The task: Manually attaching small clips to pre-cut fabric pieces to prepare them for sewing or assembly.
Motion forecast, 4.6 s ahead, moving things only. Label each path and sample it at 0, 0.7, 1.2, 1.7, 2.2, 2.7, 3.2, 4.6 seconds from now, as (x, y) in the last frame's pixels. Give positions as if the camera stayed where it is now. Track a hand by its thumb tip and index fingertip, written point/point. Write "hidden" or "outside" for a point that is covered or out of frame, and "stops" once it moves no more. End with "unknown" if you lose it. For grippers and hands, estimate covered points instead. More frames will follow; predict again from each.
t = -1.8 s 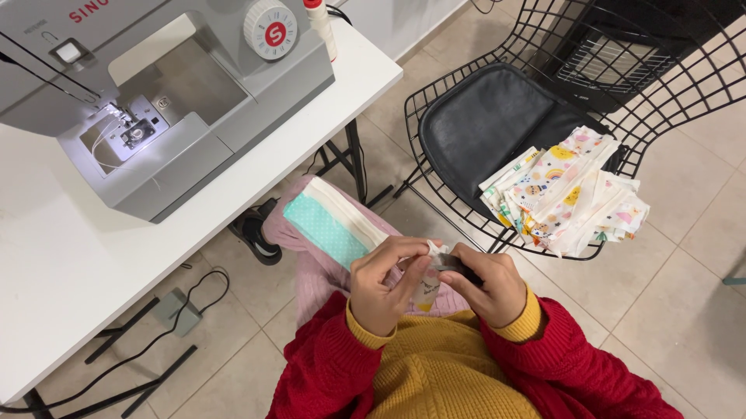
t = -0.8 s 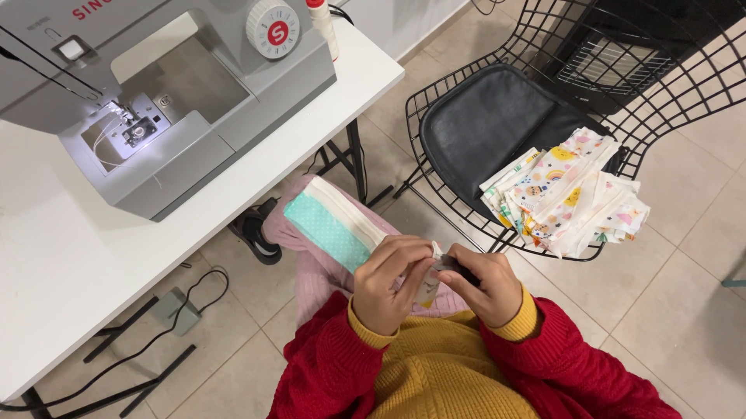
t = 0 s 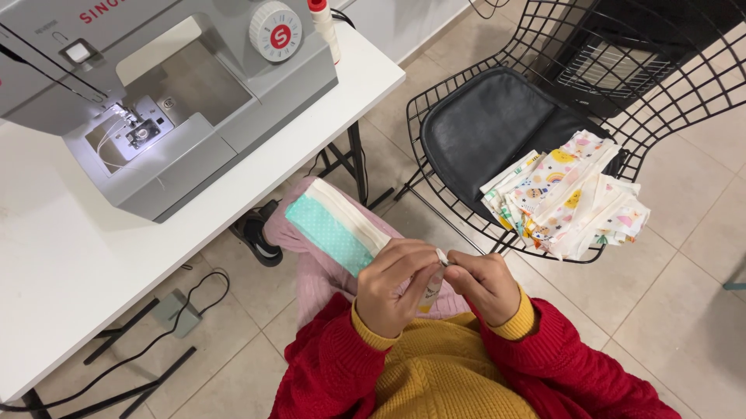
black thread snips: (449, 264) (494, 256) (407, 244) (394, 216) (348, 197) (454, 138) hidden (503, 220)
teal and white fabric stack: (335, 228) (335, 228) (330, 242) (328, 250) (325, 240) (400, 134) (455, 128) (463, 128)
white fabric piece with orange print: (432, 284) (425, 288) (350, 245) (348, 233) (352, 244) (414, 156) (481, 135) (489, 136)
white fabric piece with sun print: (567, 172) (567, 172) (567, 172) (567, 172) (567, 172) (567, 172) (567, 172) (497, 180)
left hand: (433, 264)/(431, 255) (433, 272)/(433, 263) (311, 202)/(311, 196) (327, 205)/(303, 196) (327, 220)/(311, 199) (367, 218)/(345, 182) (370, 224)/(355, 190) (427, 218)/(478, 240)
right hand: (448, 268)/(453, 279) (462, 283)/(467, 262) (392, 268)/(390, 253) (375, 232)/(388, 220) (333, 220)/(327, 179) (434, 136)/(438, 127) (509, 119)/(509, 121) (493, 222)/(491, 205)

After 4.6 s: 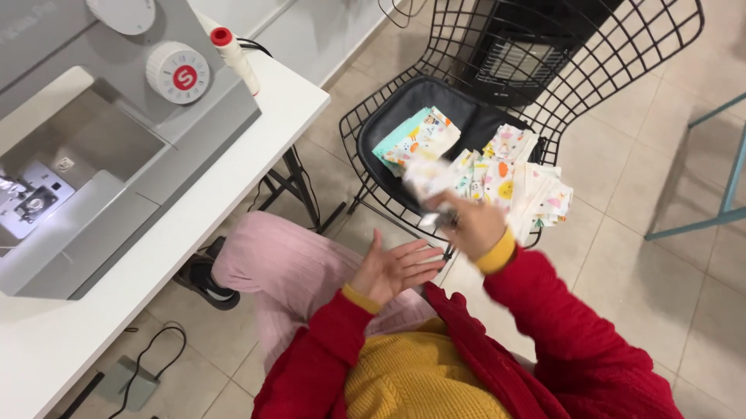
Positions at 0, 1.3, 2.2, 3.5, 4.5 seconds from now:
black thread snips: (446, 218) (375, 230) (382, 253) (374, 275) (362, 276)
white fabric piece with sun print: (432, 180) (336, 267) (335, 301) (336, 304) (341, 298)
left hand: (373, 229)/(427, 241) (316, 254)/(338, 207) (329, 272)/(324, 266) (338, 287)/(330, 277) (339, 289)/(334, 282)
right hand: (437, 221)/(433, 206) (348, 247)/(359, 216) (359, 264)/(362, 258) (362, 287)/(364, 265) (360, 283)/(363, 269)

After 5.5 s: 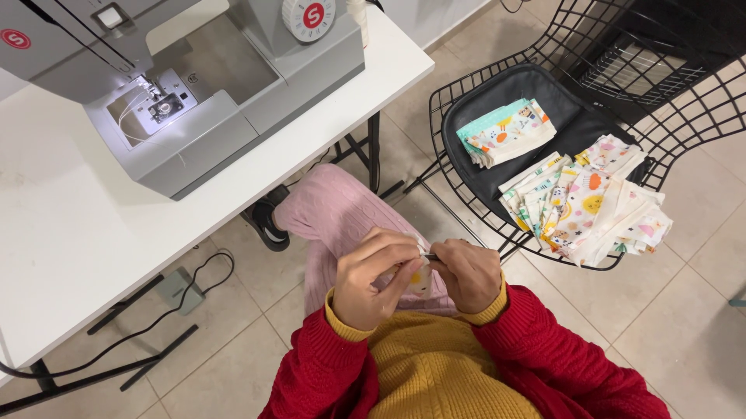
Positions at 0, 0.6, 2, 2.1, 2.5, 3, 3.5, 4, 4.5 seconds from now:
black thread snips: (432, 257) (468, 248) (471, 224) (470, 224) (475, 219) (442, 253) (444, 252) (447, 248) (450, 250)
white fabric piece with sun print: (417, 272) (415, 283) (434, 268) (436, 268) (429, 250) (431, 241) (436, 236) (452, 229) (453, 227)
left hand: (420, 261)/(416, 254) (415, 267)/(412, 262) (412, 248)/(412, 235) (413, 246)/(413, 233) (411, 246)/(415, 244) (410, 246)/(416, 239) (420, 248)/(424, 237) (429, 245)/(433, 237) (431, 245)/(435, 243)
right hand: (427, 260)/(437, 250) (432, 261)/(450, 218) (445, 231)/(442, 215) (447, 232)/(443, 214) (448, 235)/(445, 218) (428, 261)/(435, 249) (432, 258)/(439, 253) (441, 253)/(439, 247) (442, 256)/(448, 255)

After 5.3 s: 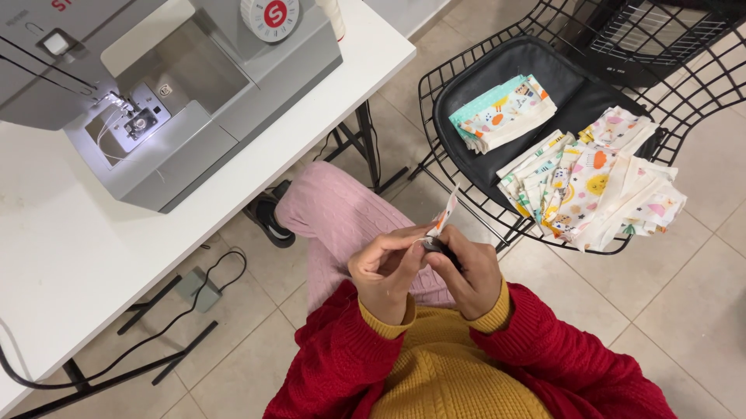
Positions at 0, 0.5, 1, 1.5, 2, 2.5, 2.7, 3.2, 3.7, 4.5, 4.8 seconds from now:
black thread snips: (438, 248) (438, 247) (443, 251) (462, 231) (480, 211) (478, 240) (459, 269) (448, 248) (441, 252) (457, 242) (447, 249)
white fabric piece with sun print: (439, 225) (436, 227) (437, 225) (430, 250) (447, 242) (414, 263) (404, 245) (415, 255) (412, 248) (405, 236) (403, 229)
left hand: (417, 245)/(419, 242) (415, 245)/(417, 242) (420, 245)/(423, 237) (416, 253)/(419, 246) (421, 274)/(422, 262) (413, 262)/(412, 254) (416, 259)/(412, 252) (413, 259)/(409, 249) (411, 257)/(409, 247) (408, 251)/(407, 241) (409, 248)/(406, 240)
right hand: (430, 254)/(434, 251) (428, 255)/(428, 249) (427, 258)/(440, 253) (453, 225)/(433, 193) (454, 224)/(450, 210) (443, 230)/(431, 214) (424, 267)/(419, 243) (435, 269)/(440, 246) (428, 267)/(442, 257) (442, 247)/(452, 241) (435, 263)/(449, 252)

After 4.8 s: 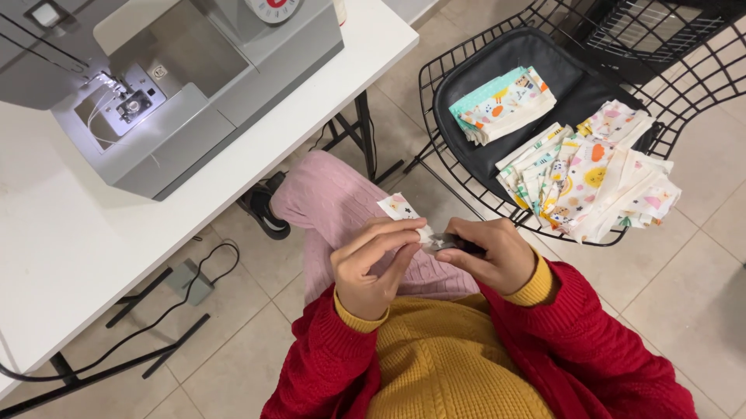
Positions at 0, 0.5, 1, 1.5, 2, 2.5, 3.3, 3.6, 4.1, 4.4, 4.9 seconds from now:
black thread snips: (453, 243) (453, 245) (453, 247) (458, 247) (458, 245) (484, 205) (539, 86) (547, 39) (555, 2) (547, 69) (513, 149)
white fabric piece with sun print: (410, 222) (410, 222) (416, 230) (420, 236) (429, 235) (435, 228) (512, 118) (508, 90) (503, 47) (499, 103) (508, 96)
left hand: (417, 242)/(414, 233) (420, 244)/(418, 232) (422, 245)/(419, 233) (426, 247)/(423, 236) (426, 246)/(425, 236) (411, 231)/(411, 223) (416, 216)/(406, 191) (412, 217)/(410, 199) (414, 220)/(414, 206) (412, 225)/(412, 211) (416, 219)/(417, 207)
right hand: (441, 257)/(454, 247) (438, 259)/(456, 248) (437, 261)/(451, 250) (441, 257)/(454, 252) (442, 251)/(459, 249) (479, 211)/(466, 190) (514, 83)/(522, 81) (531, 34)/(536, 41) (531, 3)/(534, 9) (530, 69)/(538, 59) (521, 128)/(514, 135)

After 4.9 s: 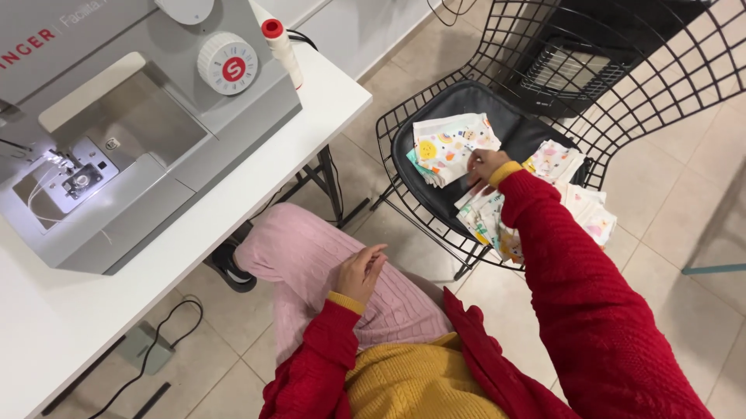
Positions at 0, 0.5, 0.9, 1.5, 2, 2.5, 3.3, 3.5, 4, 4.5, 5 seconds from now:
black thread snips: (470, 182) (466, 210) (403, 254) (530, 205) (519, 245) (494, 252) (474, 232) (478, 237) (474, 246) (441, 278) (445, 277)
white fabric piece with sun print: (537, 218) (537, 218) (537, 218) (537, 218) (538, 201) (491, 216) (421, 273) (422, 279) (423, 304) (422, 290) (425, 286)
left hand: (383, 257)/(383, 246) (301, 236)/(304, 218) (328, 247)/(326, 232) (374, 230)/(372, 229) (381, 235)/(387, 222) (422, 237)/(466, 249) (418, 261)/(425, 242) (409, 275)/(417, 241) (413, 264)/(415, 254) (407, 262)/(413, 253) (415, 270)/(421, 258)
right hand: (474, 162)/(469, 169) (452, 213)/(446, 209) (389, 260)/(385, 250) (517, 202)/(522, 195) (522, 249)/(525, 236) (492, 249)/(483, 229) (452, 243)/(443, 237) (447, 247)/(446, 246) (464, 255)/(462, 243) (423, 288)/(429, 272) (428, 286)/(434, 279)

